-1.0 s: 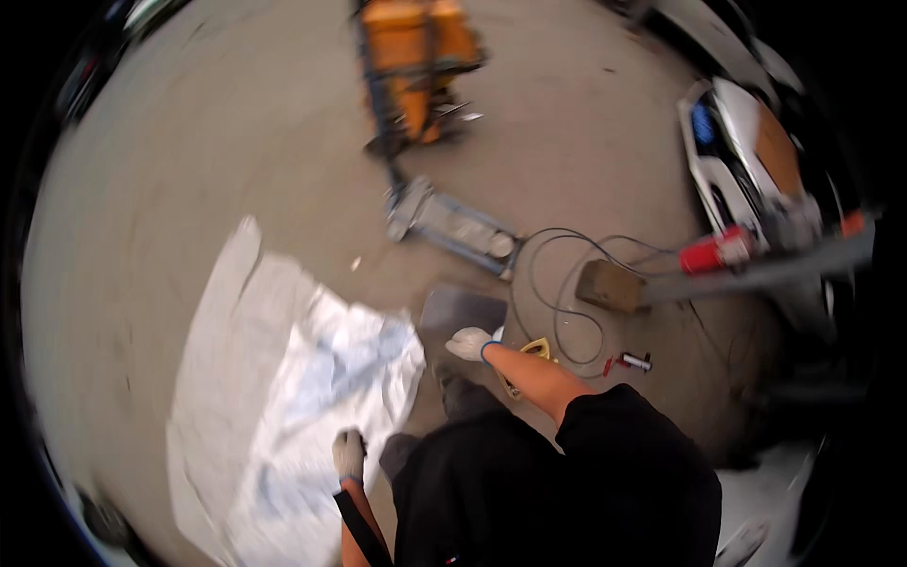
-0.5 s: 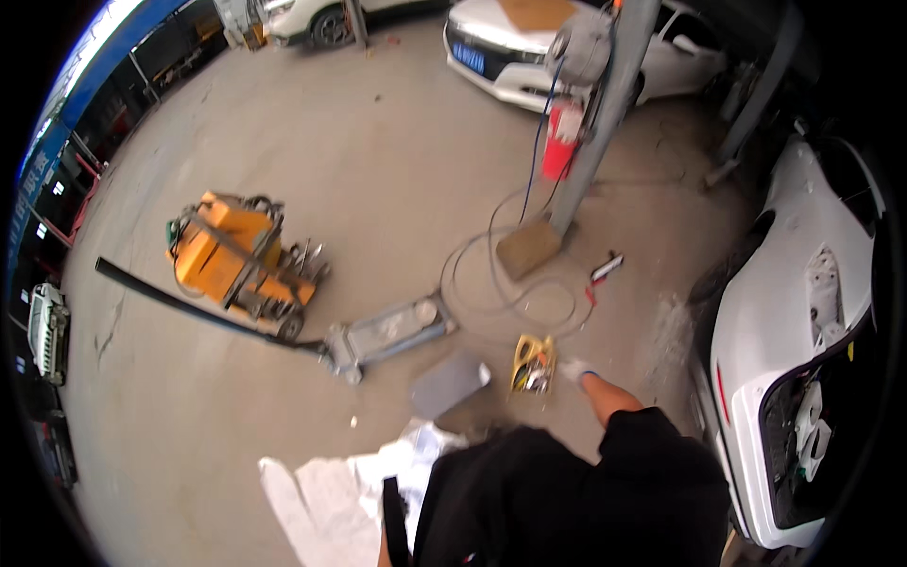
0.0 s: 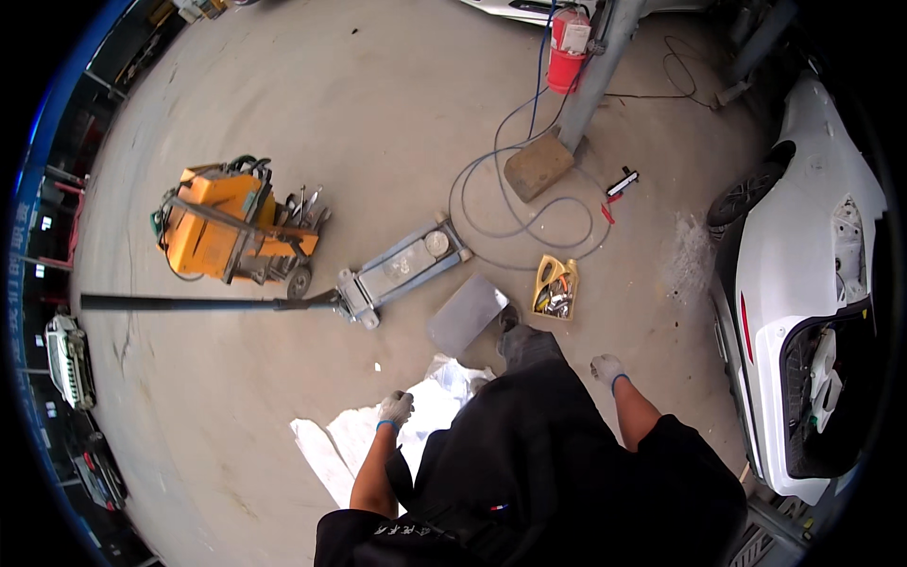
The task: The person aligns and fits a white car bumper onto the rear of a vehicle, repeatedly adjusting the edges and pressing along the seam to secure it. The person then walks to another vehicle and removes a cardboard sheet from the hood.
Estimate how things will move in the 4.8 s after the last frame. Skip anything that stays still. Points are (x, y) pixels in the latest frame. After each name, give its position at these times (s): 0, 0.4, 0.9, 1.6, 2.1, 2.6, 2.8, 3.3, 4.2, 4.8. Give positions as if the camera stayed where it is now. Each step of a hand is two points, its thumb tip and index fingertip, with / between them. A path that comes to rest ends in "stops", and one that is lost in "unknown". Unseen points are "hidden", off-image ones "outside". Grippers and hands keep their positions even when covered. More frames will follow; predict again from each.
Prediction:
left hand: (408, 396)/(410, 399) (392, 333)/(396, 339) (411, 252)/(412, 264) (366, 139)/(367, 142) (400, 28)/(401, 31) outside/(415, 1) outside outside outside outside/(278, 2)
right hand: (590, 365)/(590, 372) (557, 271)/(564, 277) (503, 104)/(506, 111) (527, 139)/(531, 149) outside outside outside outside outside (241, 10)/(237, 13)

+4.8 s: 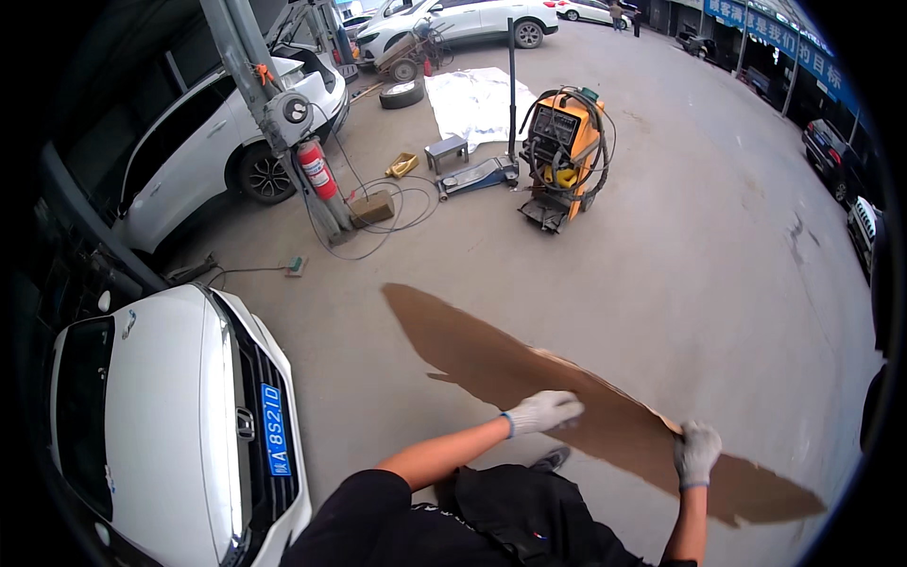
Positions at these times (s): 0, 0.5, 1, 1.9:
large brown cardboard sheet: (595, 418) (723, 359) (761, 232) (680, 91)
left hand: (578, 406)/(573, 411) (494, 407)/(489, 420) (646, 246)/(637, 252) (641, 203)/(640, 210)
right hand: (683, 425)/(692, 418) (810, 412)/(815, 412) (813, 266)/(818, 271) (726, 111)/(729, 116)

